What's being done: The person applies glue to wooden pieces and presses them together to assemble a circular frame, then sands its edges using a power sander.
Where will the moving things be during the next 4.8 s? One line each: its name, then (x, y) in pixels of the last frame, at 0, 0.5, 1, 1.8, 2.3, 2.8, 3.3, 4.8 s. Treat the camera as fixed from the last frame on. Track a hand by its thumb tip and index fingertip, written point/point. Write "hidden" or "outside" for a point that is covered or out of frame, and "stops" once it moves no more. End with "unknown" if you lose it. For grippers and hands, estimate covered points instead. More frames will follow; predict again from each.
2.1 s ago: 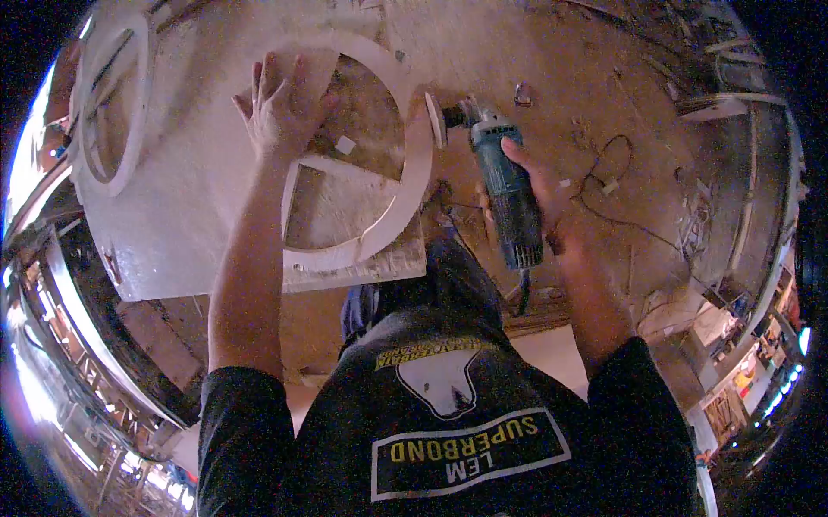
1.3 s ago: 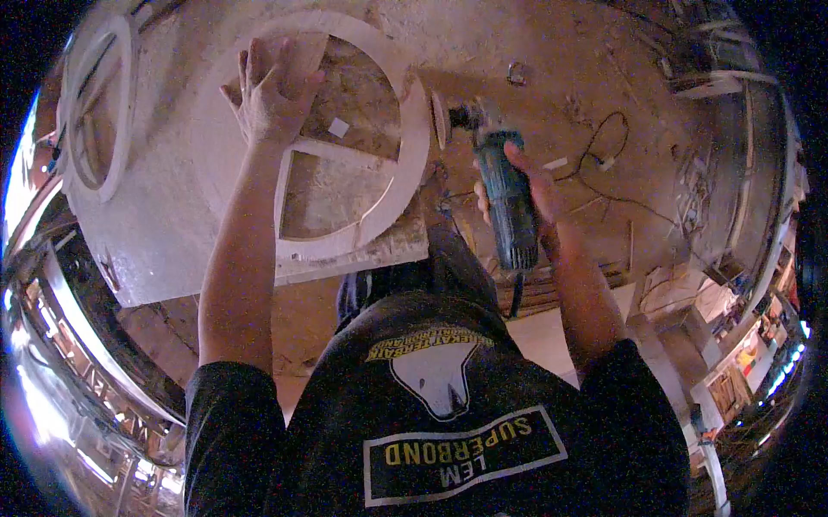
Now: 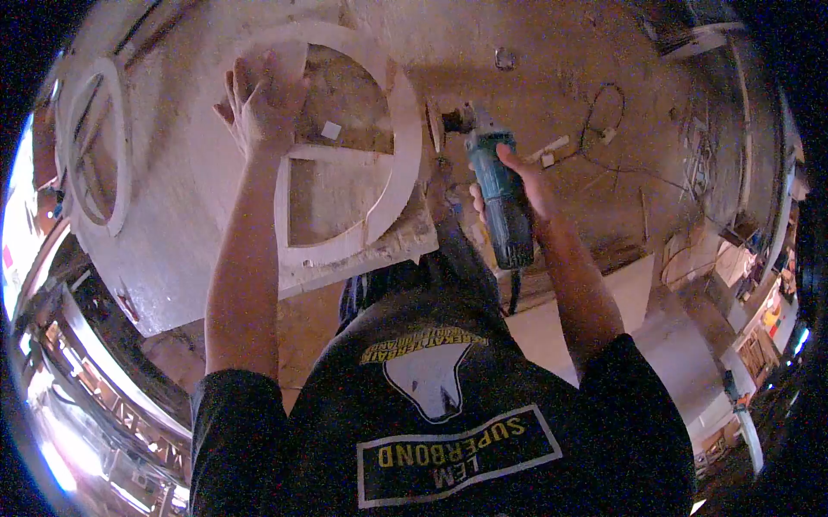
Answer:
teal angle grinder sander: (497, 180) (490, 120) (495, 165) (494, 124) (495, 131) (496, 161) (489, 194) (548, 179)
round wooden frame with half panel and crossbar: (305, 140) (305, 140) (306, 139) (305, 139) (307, 138) (307, 140) (307, 141) (308, 161)
left hand: (308, 83)/(271, 54) (303, 81)/(268, 55) (307, 79)/(272, 51) (304, 82)/(270, 54) (305, 80)/(270, 54) (305, 78)/(270, 52) (305, 78)/(271, 51) (334, 156)/(313, 148)
right hand: (505, 145)/(471, 168) (484, 79)/(466, 120) (496, 128)/(469, 154) (493, 87)/(469, 123) (490, 94)/(470, 125) (497, 121)/(469, 150) (496, 158)/(466, 180) (553, 151)/(530, 174)

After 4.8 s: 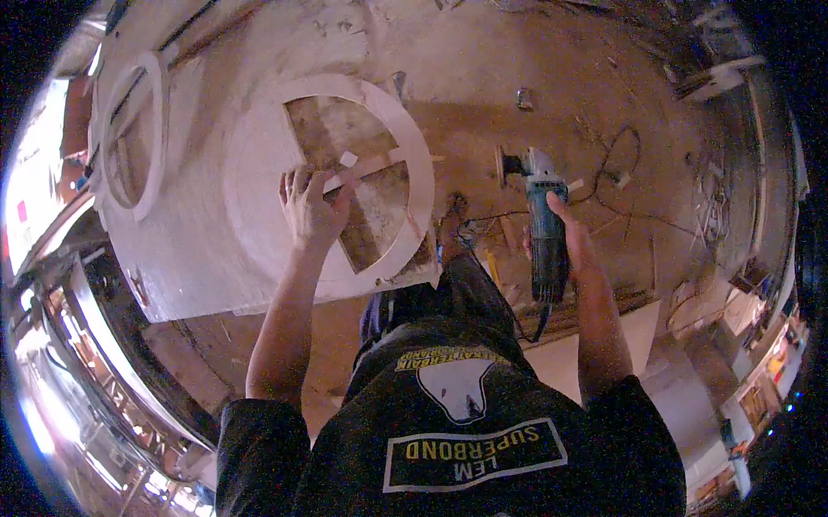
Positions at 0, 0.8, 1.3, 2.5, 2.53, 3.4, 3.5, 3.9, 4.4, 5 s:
teal angle grinder sander: (546, 220) (496, 154) (490, 151) (485, 132) (484, 132) (493, 212) (493, 221) (495, 231) (491, 205) (493, 256)
left hand: (351, 182)/(333, 173) (411, 174)/(351, 91) (409, 174)/(354, 91) (408, 175)/(365, 89) (407, 176)/(365, 90) (407, 179)/(366, 96) (410, 178)/(367, 94) (409, 184)/(365, 94) (408, 185)/(367, 93) (401, 200)/(383, 105)
right hand: (552, 194)/(530, 214) (485, 123)/(477, 156) (477, 123)/(473, 154) (470, 99)/(469, 133) (469, 99)/(469, 132) (495, 181)/(472, 204) (496, 190)/(472, 212) (507, 196)/(472, 216) (490, 174)/(471, 195) (498, 226)/(473, 244)

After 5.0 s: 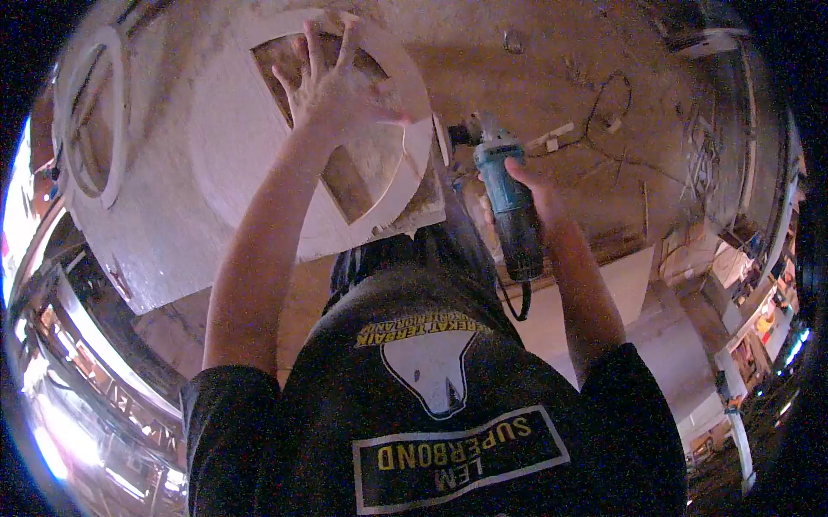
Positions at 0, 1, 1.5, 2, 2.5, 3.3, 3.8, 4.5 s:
teal angle grinder sander: (506, 190) (506, 175) (532, 196) (546, 191) (548, 184) (509, 100) (504, 95) (512, 130)
round wooden frame with half panel and crossbar: (310, 133) (312, 130) (314, 129) (311, 132) (306, 116) stops
left hand: (400, 132)/(377, 28) (406, 119)/(383, 21) (334, 206)/(333, 133) (299, 263)/(340, 199) (331, 241)/(354, 162) (415, 139)/(388, 51) (402, 138)/(386, 56) (396, 144)/(386, 55)
right hand: (511, 156)/(481, 178) (512, 137)/(480, 161) (539, 167)/(514, 184) (562, 161)/(529, 176) (561, 155)/(533, 173) (504, 61)/(483, 97) (495, 59)/(482, 94) (514, 93)/(483, 125)

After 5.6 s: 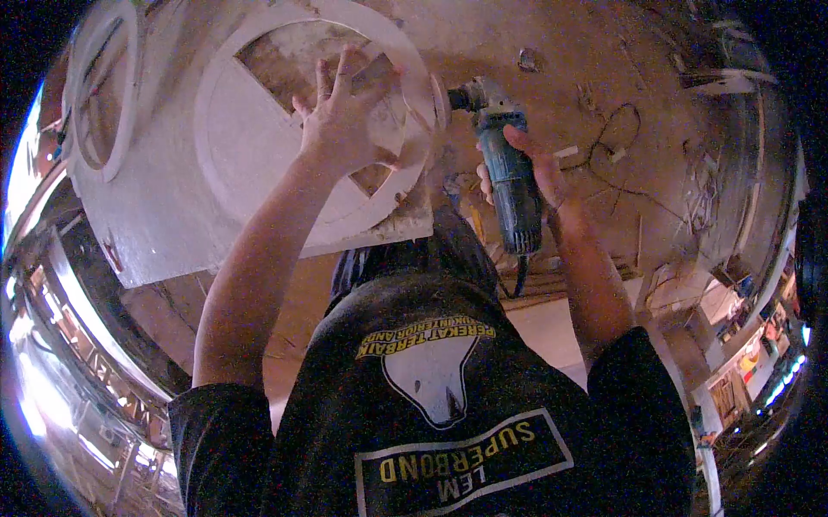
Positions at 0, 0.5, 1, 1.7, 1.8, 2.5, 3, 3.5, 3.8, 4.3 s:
teal angle grinder sander: (506, 162) (495, 195) (511, 173) (509, 133) (509, 146) (491, 210) (515, 110) (510, 109) (510, 146) (495, 190)
right hand: (512, 126)/(481, 148) (507, 164)/(473, 180) (519, 140)/(484, 158) (507, 99)/(484, 128) (511, 110)/(484, 137) (501, 181)/(471, 193) (511, 68)/(489, 107) (502, 77)/(487, 116) (512, 110)/(487, 137) (505, 161)/(472, 175)

